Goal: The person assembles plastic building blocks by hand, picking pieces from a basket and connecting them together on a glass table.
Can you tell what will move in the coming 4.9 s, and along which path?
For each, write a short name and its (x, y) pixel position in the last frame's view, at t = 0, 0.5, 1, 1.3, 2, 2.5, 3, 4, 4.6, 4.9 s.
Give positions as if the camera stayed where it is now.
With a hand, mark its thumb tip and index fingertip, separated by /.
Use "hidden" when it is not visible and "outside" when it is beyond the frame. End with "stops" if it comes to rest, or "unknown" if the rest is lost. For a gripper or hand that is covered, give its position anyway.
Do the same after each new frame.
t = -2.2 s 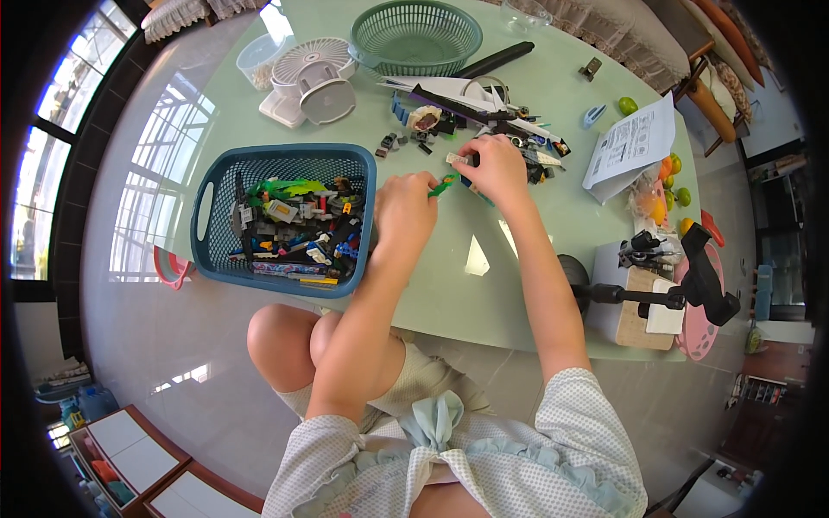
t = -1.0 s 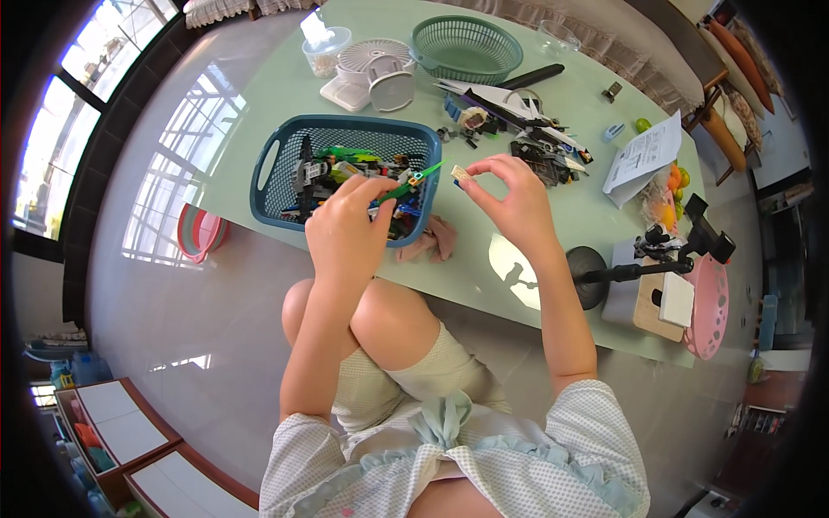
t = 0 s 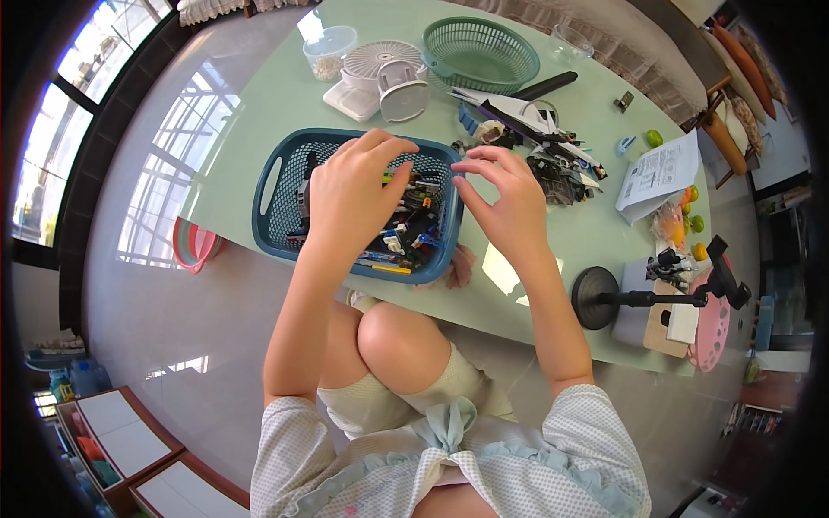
blue, yellow and teal block assembly: (536, 203) (536, 203) (536, 203) (536, 203) (536, 208) (532, 224) (519, 249) (378, 222) (359, 224) (359, 224)
thin gold rod piece: hidden hidden hidden hidden hidden (544, 209) (523, 217) (405, 200) hidden hidden
left hand: (406, 166)/(409, 152) (518, 244)/(522, 233) (513, 206)/(521, 192) (508, 202)/(520, 184) (513, 212)/(519, 199) (509, 232)/(511, 221) (490, 257)/(490, 240) (363, 234)/(358, 218) (459, 250)/(459, 237) (518, 256)/(521, 244)
right hand: (457, 185)/(460, 171) (529, 230)/(533, 216) (545, 231)/(550, 219) (548, 208)/(550, 197) (553, 194)/(557, 195) (554, 219)/(556, 221) (537, 231)/(540, 228) (424, 204)/(423, 187) (495, 231)/(491, 216) (535, 239)/(535, 226)

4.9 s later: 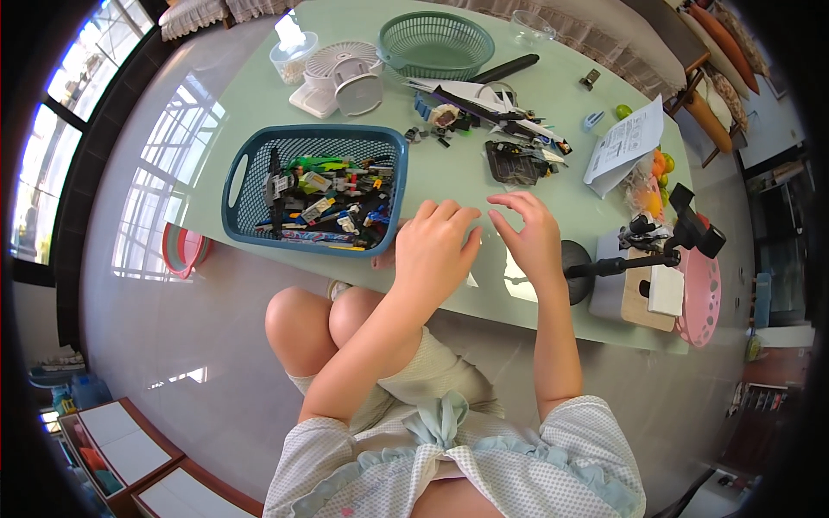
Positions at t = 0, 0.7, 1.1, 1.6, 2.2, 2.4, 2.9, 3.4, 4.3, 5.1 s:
dark translucent plastic tray: (512, 163) (507, 159) (502, 170) (494, 198) (492, 198) (489, 198) (487, 194) (487, 194) (487, 194) (494, 201)
black spoked wheel piece: hidden hidden hidden (476, 201) (460, 208) (459, 216) (459, 217) (468, 222) (355, 190) (363, 165)
left hand: (472, 230)/(474, 218) (490, 181)/(479, 178) (479, 189)/(470, 188) (466, 199)/(454, 199) (451, 200)/(445, 198) (450, 208)/(445, 204) (449, 206)/(444, 204) (455, 214)/(451, 211) (334, 181)/(332, 177) (396, 189)/(393, 180)
right hand: (492, 213)/(492, 202) (508, 170)/(513, 151) (504, 181)/(506, 176) (487, 217)/(489, 212) (490, 179)/(481, 169) (483, 180)/(478, 172) (471, 197)/(472, 191) (475, 198)/(476, 193) (412, 178)/(410, 169) (428, 166)/(427, 159)

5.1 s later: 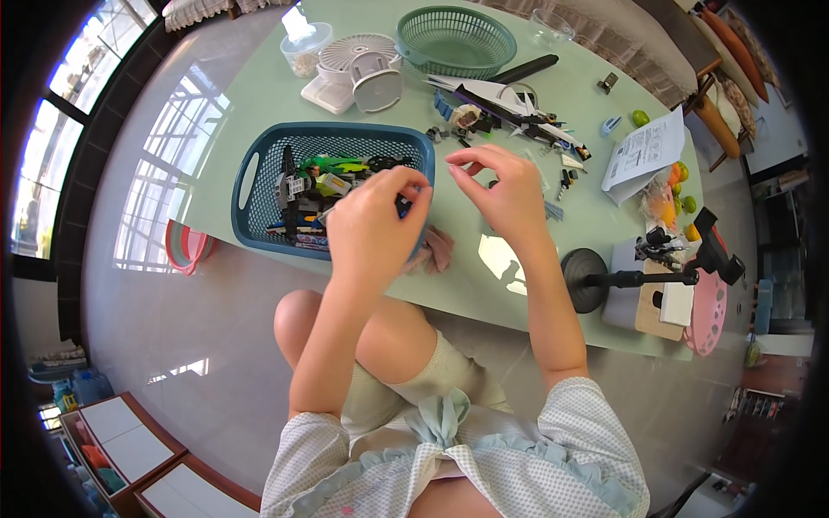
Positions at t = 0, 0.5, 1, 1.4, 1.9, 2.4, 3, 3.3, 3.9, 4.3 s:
thin gray and yellow block strip: hidden (522, 194) (519, 194) (515, 191) hidden hidden (463, 226) (376, 200) (370, 206) hidden
tiny clear piece: hidden hidden hidden hidden hidden (546, 195) (509, 205) (432, 190) (397, 182) hidden
left hand: (423, 195)/(420, 185) (514, 239)/(512, 230) (508, 203)/(506, 191) (506, 202)/(505, 194) (503, 202)/(503, 195) (507, 198)/(509, 190) (450, 236)/(450, 226) (364, 213)/(364, 201) (360, 211)/(359, 200) (386, 215)/(380, 204)
right hand: (455, 171)/(454, 163) (543, 209)/(543, 196) (537, 211)/(537, 200) (518, 195)/(518, 190) (527, 193)/(528, 192) (548, 198)/(550, 197) (518, 209)/(519, 204) (440, 195)/(441, 188) (406, 190)/(405, 176) (459, 208)/(458, 195)

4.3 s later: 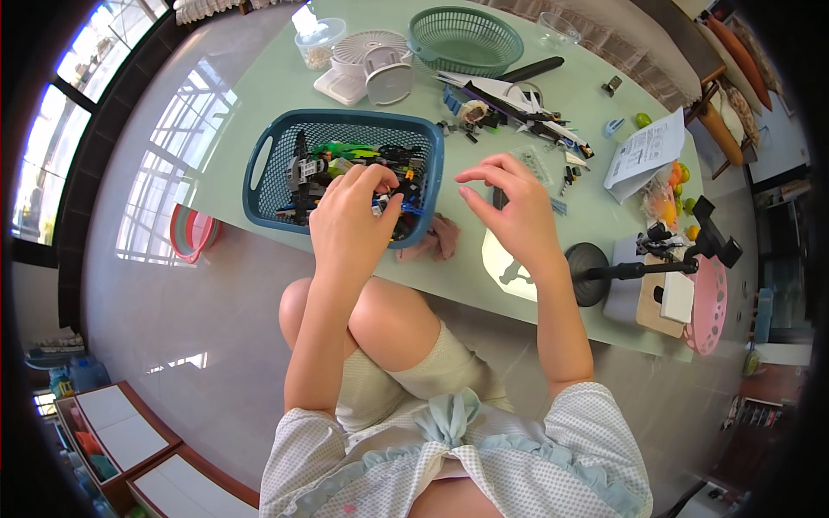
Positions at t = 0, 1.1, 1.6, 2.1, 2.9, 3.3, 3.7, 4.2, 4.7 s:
dark translucent plastic tray: (501, 197) (519, 197) (510, 182) (515, 184) (525, 189) stops
flat gray block plate: (558, 206) (553, 209) (552, 222) (555, 214) (513, 194) (428, 155) hidden hidden hidden
small black brick: hidden hidden hidden (537, 228) (501, 219) (410, 177) hidden hidden hidden
pink cloth: (435, 238) (435, 238) (435, 238) (435, 238) (435, 238) (435, 238) (435, 238) (476, 247) (523, 256)
left hand: (396, 199)/(391, 188) (526, 231)/(532, 216) (528, 224)/(533, 215) (525, 229)/(526, 224) (494, 230)/(491, 219) (406, 192)/(402, 171) (414, 208)/(416, 186) (478, 265)/(477, 237) (519, 235)/(507, 245)
right hand: (467, 194)/(465, 183) (549, 221)/(553, 204) (547, 229)/(555, 219) (555, 223)/(558, 213) (514, 210)/(517, 192) (439, 173)/(442, 150) (455, 206)/(455, 190) (487, 238)/(477, 233) (525, 244)/(528, 254)

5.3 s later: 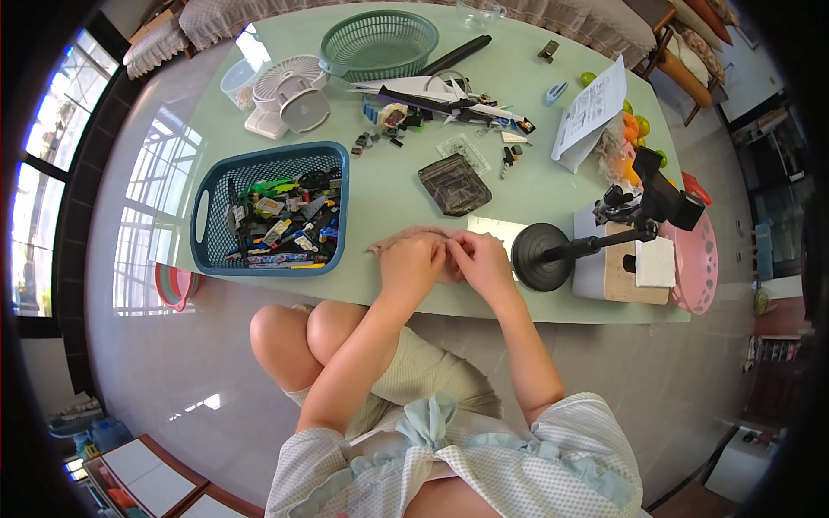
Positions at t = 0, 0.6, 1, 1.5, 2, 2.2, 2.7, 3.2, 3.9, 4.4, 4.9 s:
long black and purple block assembly: (427, 104) (427, 104) (429, 105) (425, 113) (416, 125) (391, 138) (274, 200) (247, 231) (272, 248) stops
left hand: (443, 248)/(435, 252) (428, 179)/(420, 167) (389, 105)/(391, 83) (375, 108)/(376, 103) (358, 106)/(357, 102) (324, 124)/(321, 116) (218, 207)/(217, 195) (196, 240)/(191, 232) (224, 243)/(220, 235) (400, 250)/(401, 229) (420, 192)/(407, 164)
right hand: (448, 243)/(448, 249) (465, 159)/(466, 158) (470, 123)/(474, 107) (469, 124)/(469, 113) (468, 149)/(471, 136) (446, 154)/(450, 139) (331, 199)/(329, 176) (284, 235)/(282, 213) (317, 236)/(305, 216) (408, 213)/(401, 193) (442, 174)/(438, 158)

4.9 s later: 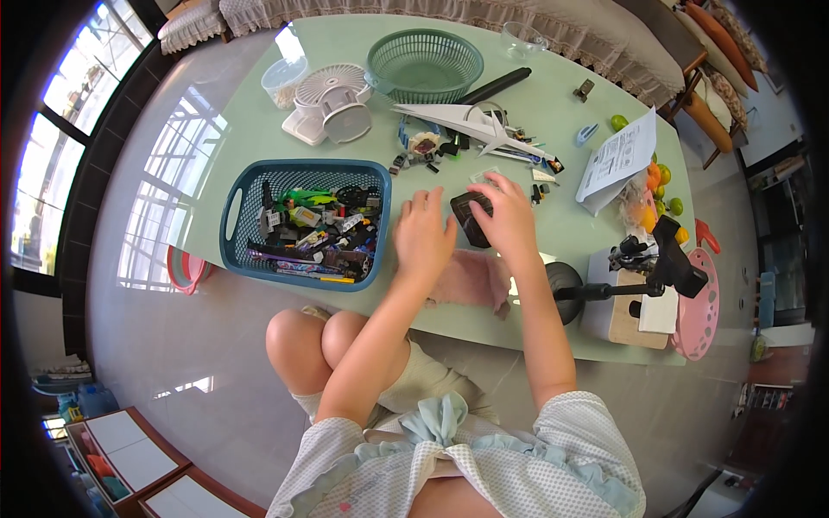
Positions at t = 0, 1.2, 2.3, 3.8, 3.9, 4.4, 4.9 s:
small gray and black block cluster: (399, 163) (442, 194) (400, 280) hidden hidden hidden hidden
small dark gray block piece: hidden (461, 194) (448, 225) hidden hidden hidden hidden
left hand: (451, 220)/(442, 192) (435, 211)/(438, 182) (420, 295)/(423, 241) (331, 260)/(320, 245) (356, 265)/(348, 249) (456, 268)/(460, 249) (450, 211)/(451, 185)
right hand: (474, 205)/(472, 189) (458, 203)/(457, 192) (448, 239)/(444, 213) (378, 233)/(377, 225) (401, 233)/(399, 222) (477, 219)/(475, 203) (470, 201)/(466, 182)

